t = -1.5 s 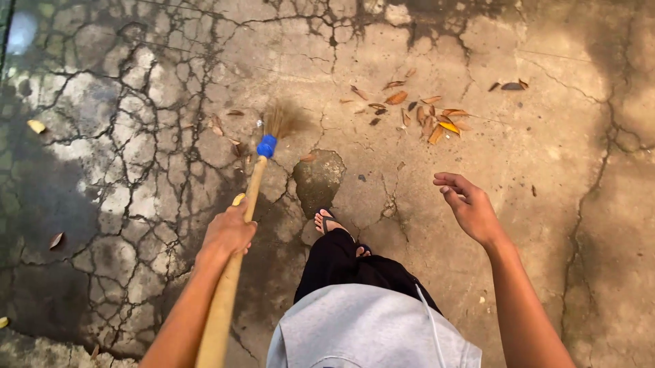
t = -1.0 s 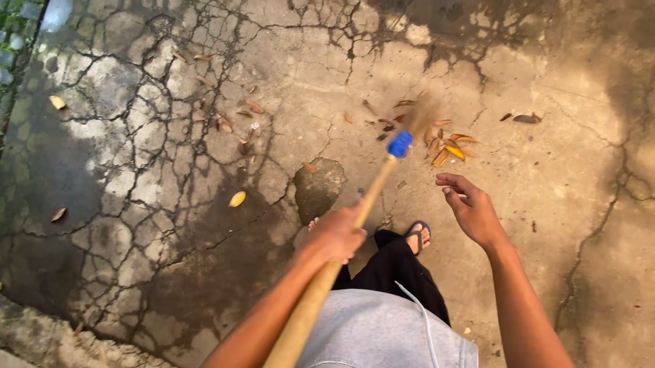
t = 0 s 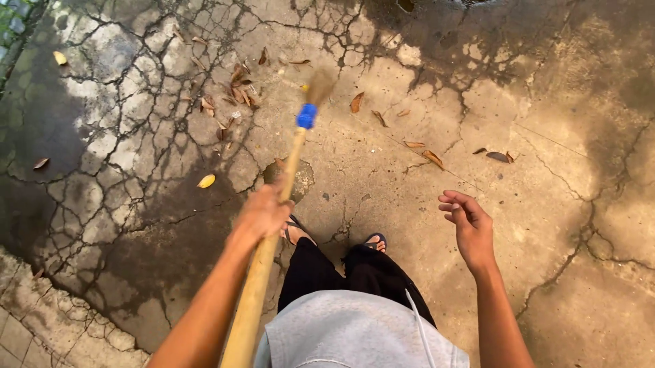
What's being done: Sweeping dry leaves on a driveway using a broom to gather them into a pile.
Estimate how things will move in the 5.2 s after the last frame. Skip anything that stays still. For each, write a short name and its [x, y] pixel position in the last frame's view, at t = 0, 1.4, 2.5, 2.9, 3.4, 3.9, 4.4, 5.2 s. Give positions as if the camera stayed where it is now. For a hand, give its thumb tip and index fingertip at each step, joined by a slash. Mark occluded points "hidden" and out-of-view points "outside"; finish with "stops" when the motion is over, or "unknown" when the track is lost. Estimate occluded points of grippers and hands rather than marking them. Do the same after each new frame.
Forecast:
wooden-handled broom with blue bands: [286, 184] [476, 198] [508, 113] [472, 135] [286, 80] [275, 110] [165, 12] [99, 39]
pile of dry brown leaves: [241, 92] [235, 79] [235, 79] [235, 79] [235, 79] [235, 79] outside outside
bright orange-yellow leaf: [304, 89] [287, 89] stops
left hand: [291, 207]/[286, 185] [473, 221]/[473, 202] [529, 133]/[490, 110] [483, 136]/[473, 127] [304, 80]/[297, 84] [277, 110]/[280, 103] [170, 32]/[169, 27] [96, 47]/[106, 40]
right hand: [458, 207]/[446, 193] [547, 215]/[535, 199] [616, 98]/[598, 90] [610, 59]/[588, 55] [453, 46]/[436, 42] [357, 31]/[343, 31] outside [159, 26]/[161, 23]

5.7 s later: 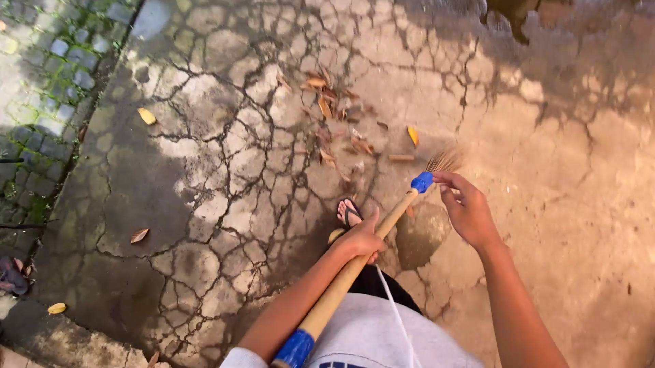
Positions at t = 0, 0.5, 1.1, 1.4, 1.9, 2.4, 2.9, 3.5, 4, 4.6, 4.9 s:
wooden-handled broom with blue bands: [379, 233] [270, 202] [227, 256] [178, 213] [170, 250] [116, 200] [200, 265] [137, 299] [310, 337] [263, 240] [276, 218]
pile of dry brown leaves: [333, 118] [307, 129] [228, 114] [214, 103] [188, 106] [178, 102] [276, 76] stops
pale yellow leaf: [336, 235] [336, 235] [336, 235] [336, 235] [336, 235] [336, 235] [212, 236] [202, 152] [199, 126] stops
left hand: [383, 250]/[376, 213] [273, 216]/[269, 189] [224, 268]/[239, 247] [177, 232]/[184, 207] [158, 269]/[175, 242] [109, 233]/[118, 205] [178, 290]/[201, 256] [127, 336]/[139, 300] [300, 358]/[305, 318] [257, 268]/[258, 242] [270, 258]/[269, 225]
right hand: [445, 189]/[434, 176] [413, 266]/[407, 250] [315, 280]/[313, 263] [304, 294]/[305, 274] [280, 279]/[282, 261] [266, 278]/[270, 259] [298, 288]/[296, 277] [341, 361]/[340, 338] outside/[394, 356] [423, 290]/[419, 272] [403, 245]/[396, 230]

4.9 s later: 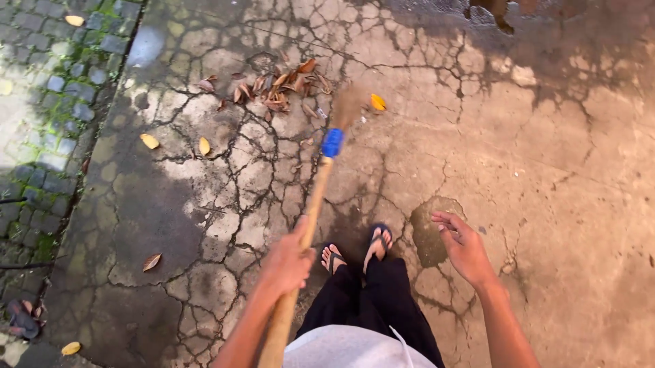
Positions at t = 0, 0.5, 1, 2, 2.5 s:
wooden-handled broom with blue bands: [311, 215] [342, 155] [282, 73] [158, 43] [200, 84]
pile of dry brown leaves: [276, 87] [276, 87] [247, 0] outside outside
bright orange-yellow leaf: [378, 101] [378, 101] outside outside outside
left hand: [311, 255]/[304, 223] [349, 163]/[345, 149] [290, 104]/[278, 83] [158, 81]/[154, 58] [191, 112]/[194, 100]
right hand: [442, 228]/[432, 215] [459, 119]/[449, 108] [414, 50]/[403, 49] outside/[274, 0] outside

